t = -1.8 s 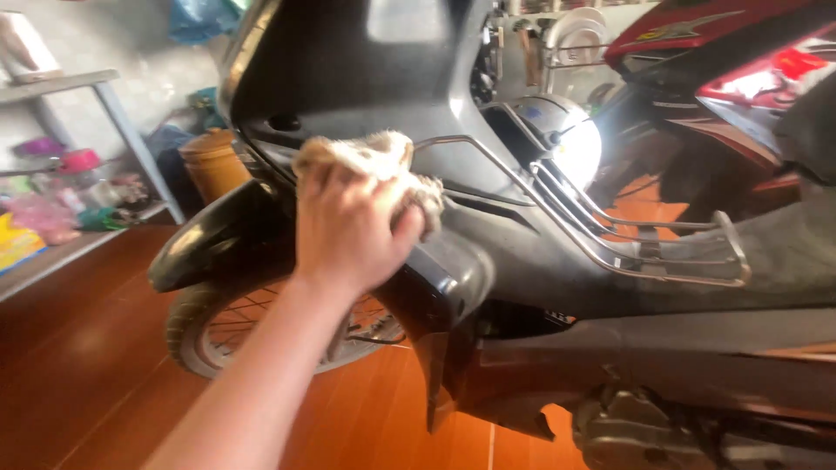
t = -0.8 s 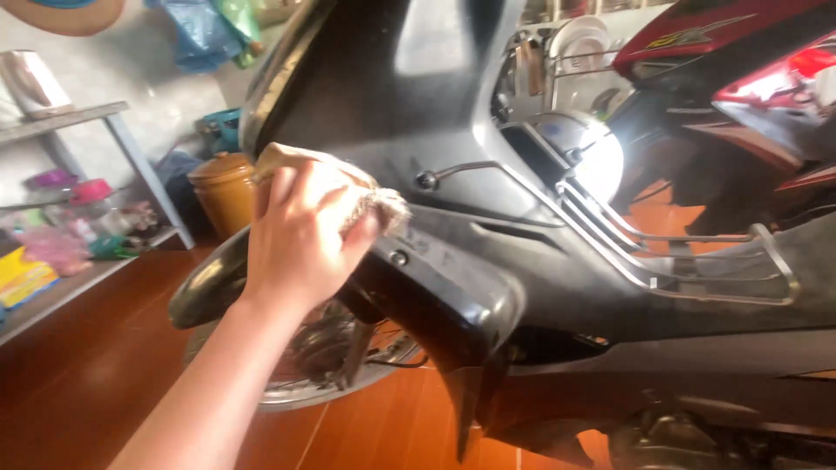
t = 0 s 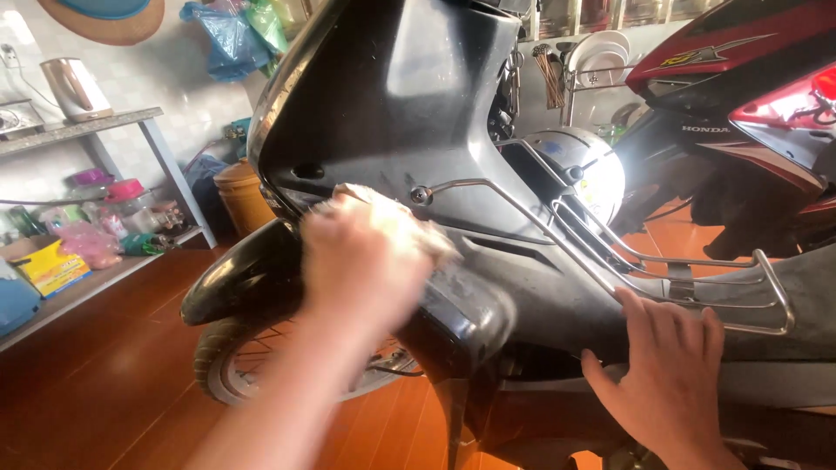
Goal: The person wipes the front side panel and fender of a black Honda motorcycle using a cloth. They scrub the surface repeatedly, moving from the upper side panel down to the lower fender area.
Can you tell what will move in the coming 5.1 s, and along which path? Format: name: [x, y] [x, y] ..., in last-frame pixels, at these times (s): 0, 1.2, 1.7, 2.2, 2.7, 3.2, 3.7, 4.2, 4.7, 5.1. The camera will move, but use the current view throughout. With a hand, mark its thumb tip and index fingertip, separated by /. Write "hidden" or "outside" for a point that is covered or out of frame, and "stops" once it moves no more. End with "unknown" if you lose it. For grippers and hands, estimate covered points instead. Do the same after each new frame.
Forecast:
beige cleaning cloth: [385, 219] [473, 291] [436, 275] [435, 266] [462, 286] [521, 368] [555, 355] [559, 345] [497, 334] [394, 252]
left hand: [421, 268]/[414, 240] [477, 298]/[456, 279] [411, 204]/[437, 222] [444, 187]/[391, 267] [431, 187]/[426, 232] [571, 255]/[539, 317] [501, 323]/[546, 344] [515, 318]/[516, 344] [438, 258]/[430, 281] [489, 333]/[453, 253]
right hand: [587, 359]/[618, 295] [590, 360]/[612, 298] [589, 353]/[615, 295] [587, 357]/[613, 295] [589, 354]/[613, 294] [554, 356]/[538, 299] [610, 373]/[593, 328] [627, 348]/[610, 295] [548, 323]/[570, 332] [479, 275]/[505, 262]

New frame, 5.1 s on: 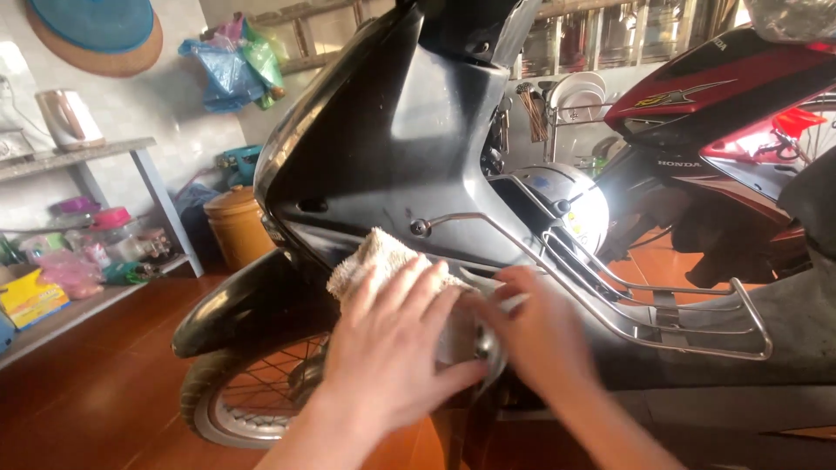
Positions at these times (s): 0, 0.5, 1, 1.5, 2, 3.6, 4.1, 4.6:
beige cleaning cloth: [398, 285] [365, 269] [427, 308] [417, 303] [428, 314] [360, 269] [306, 255] [342, 259]
left hand: [490, 362]/[454, 285] [428, 311]/[422, 296] [466, 343]/[481, 333] [454, 405]/[473, 316] [417, 340]/[453, 330] [383, 297]/[361, 265] [343, 269]/[295, 257] [368, 277]/[306, 263]
right hand: [478, 305]/[502, 292] [571, 379]/[597, 310] [573, 368]/[597, 317] [568, 374]/[595, 314] [573, 374]/[593, 313] [568, 382]/[595, 309] [564, 377]/[597, 306] [566, 376]/[602, 307]

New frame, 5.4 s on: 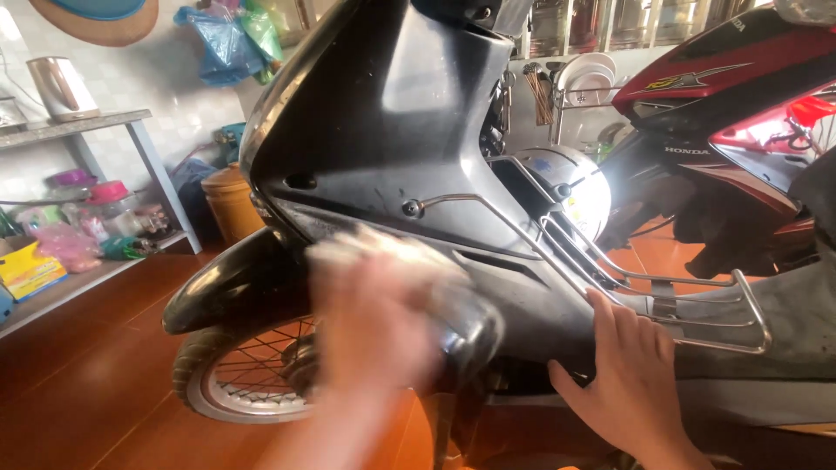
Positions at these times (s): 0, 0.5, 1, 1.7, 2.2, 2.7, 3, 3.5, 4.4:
beige cleaning cloth: [392, 264] [465, 335] [387, 258] [473, 314] [406, 261] [447, 311] [362, 243] [471, 344] [437, 391]
left hand: [435, 301]/[399, 272] [457, 357]/[471, 326] [398, 301]/[422, 280] [455, 344]/[482, 311] [422, 287]/[444, 284] [435, 317]/[448, 316] [382, 274]/[390, 261] [437, 345]/[454, 351] [452, 418]/[482, 399]

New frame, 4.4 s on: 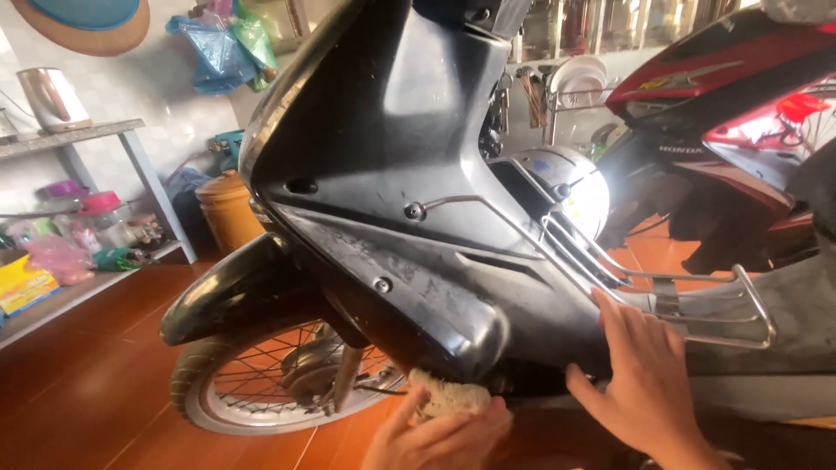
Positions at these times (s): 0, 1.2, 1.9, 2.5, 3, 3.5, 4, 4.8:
beige cleaning cloth: [451, 397] [467, 314] [422, 272] [413, 267] [406, 253] [457, 311] [392, 266] [411, 273]
left hand: [467, 424]/[496, 404] [439, 324]/[470, 315] [449, 293]/[452, 289] [414, 302]/[450, 285] [427, 298]/[425, 263] [420, 335]/[474, 303] [380, 301]/[406, 279] [399, 313]/[413, 297]

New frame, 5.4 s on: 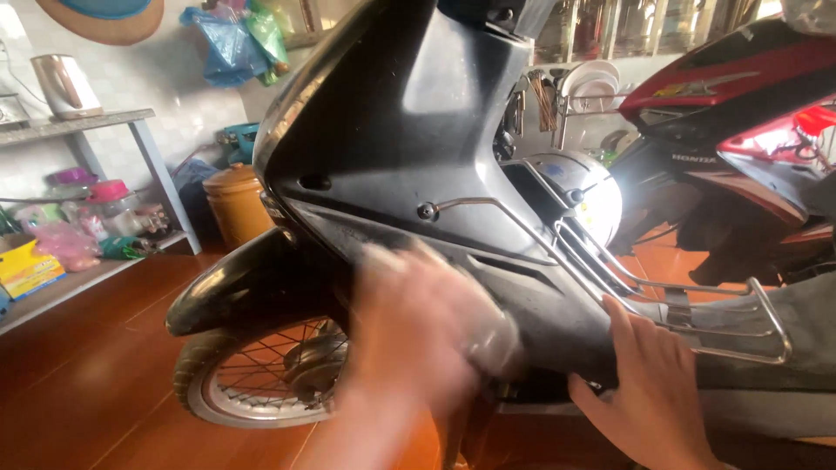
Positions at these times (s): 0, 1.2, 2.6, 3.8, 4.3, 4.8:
beige cleaning cloth: [460, 303] [489, 333] [388, 255] [422, 329] [444, 326] [422, 311]
left hand: [433, 308]/[441, 296] [460, 354]/[482, 316] [399, 291]/[403, 264] [376, 361]/[324, 285] [382, 363]/[329, 287] [382, 367]/[331, 289]
right hand: [577, 377]/[605, 298] [577, 380]/[607, 298] [563, 368]/[601, 299] [427, 345]/[415, 291] [448, 337]/[431, 306] [434, 330]/[426, 289]

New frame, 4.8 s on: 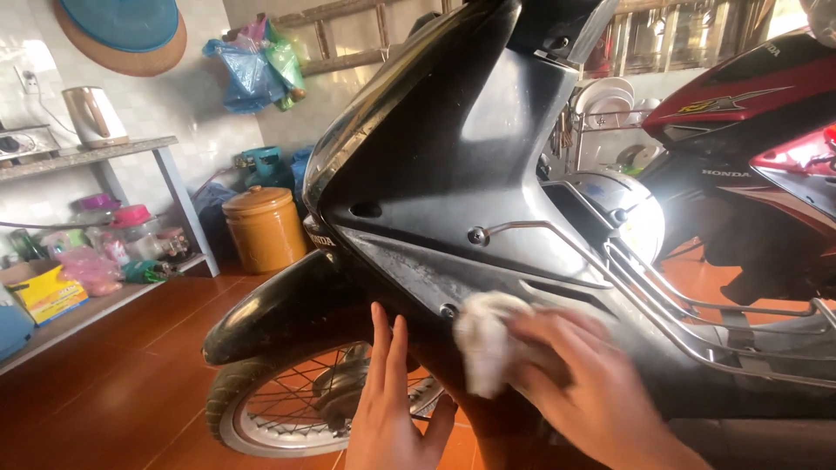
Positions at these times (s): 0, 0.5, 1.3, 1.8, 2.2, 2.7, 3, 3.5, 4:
beige cleaning cloth: [499, 342] [440, 278] [476, 293] [465, 288] [511, 315] [506, 317] [511, 319] [514, 319] [484, 305]
left hand: [450, 399]/[399, 318] [451, 388]/[396, 317] [465, 382]/[383, 297] stops
right hand: [513, 362]/[504, 319] [449, 302]/[458, 276] [487, 316]/[496, 309] [482, 311]/[478, 291] [520, 337]/[513, 311] [518, 340]/[521, 325] [519, 344]/[511, 316] [519, 343]/[507, 307] [493, 329]/[484, 299]

